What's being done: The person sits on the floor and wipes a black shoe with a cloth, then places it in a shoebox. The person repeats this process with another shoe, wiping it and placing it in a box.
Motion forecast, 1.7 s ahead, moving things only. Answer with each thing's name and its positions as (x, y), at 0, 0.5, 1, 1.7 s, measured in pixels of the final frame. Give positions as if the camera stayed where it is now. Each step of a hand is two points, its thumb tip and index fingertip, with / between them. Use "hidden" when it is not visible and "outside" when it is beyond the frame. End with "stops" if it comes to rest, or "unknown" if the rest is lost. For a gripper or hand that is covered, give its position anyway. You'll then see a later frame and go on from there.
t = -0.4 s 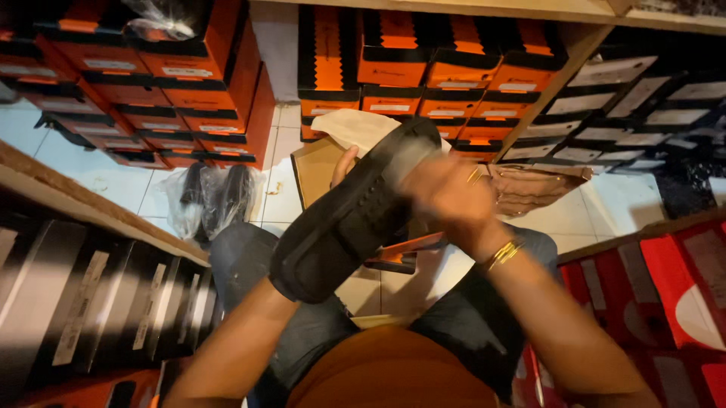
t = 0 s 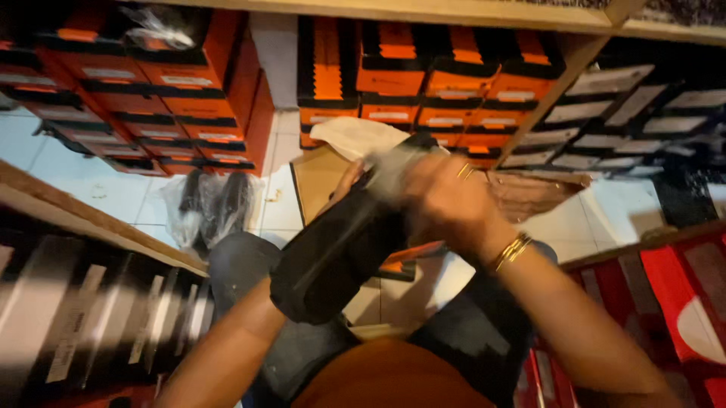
black shoe: (349, 235) (363, 212) (358, 205) (364, 211)
small grey cloth: (391, 173) (456, 139) (407, 154) (382, 235)
left hand: (387, 197)/(382, 170) (390, 185)/(390, 157) (388, 192)/(395, 168) (384, 209)/(390, 193)
right hand: (429, 201)/(419, 203) (465, 154)/(457, 134) (415, 175)/(414, 165) (380, 262)/(366, 247)

